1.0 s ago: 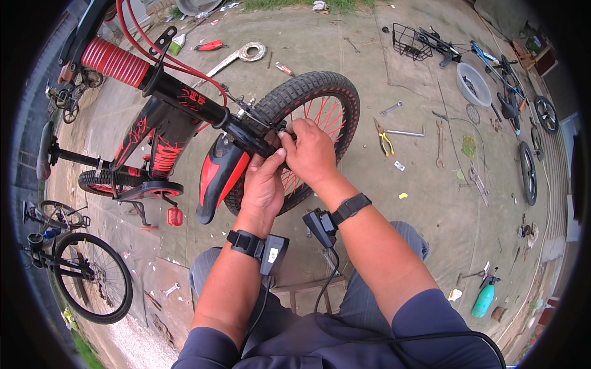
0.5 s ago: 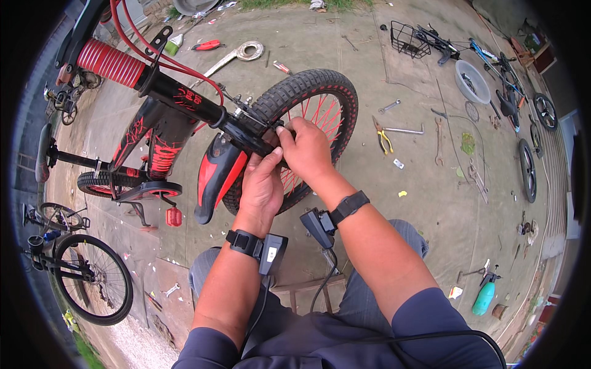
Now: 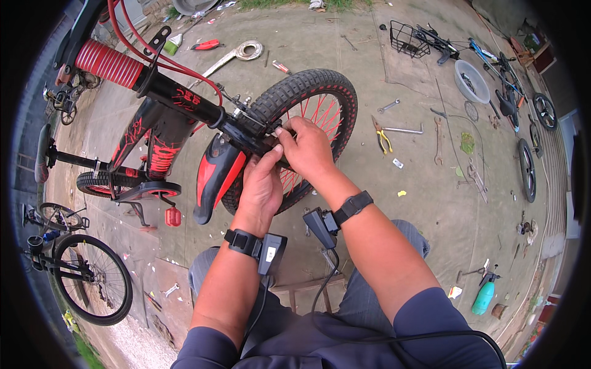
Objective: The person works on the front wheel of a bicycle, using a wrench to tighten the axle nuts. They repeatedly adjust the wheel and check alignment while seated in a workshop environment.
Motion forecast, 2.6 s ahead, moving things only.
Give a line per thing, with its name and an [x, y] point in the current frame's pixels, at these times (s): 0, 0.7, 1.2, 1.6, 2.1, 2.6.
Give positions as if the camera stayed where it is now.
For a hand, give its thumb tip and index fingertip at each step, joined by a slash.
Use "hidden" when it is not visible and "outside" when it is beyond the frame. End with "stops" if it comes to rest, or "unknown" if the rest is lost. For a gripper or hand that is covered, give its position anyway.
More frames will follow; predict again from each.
right hand: [281, 131]/[288, 134] [280, 132]/[288, 133] [282, 129]/[288, 134] [281, 125]/[278, 139] [286, 123]/[285, 127] [277, 134]/[276, 126]

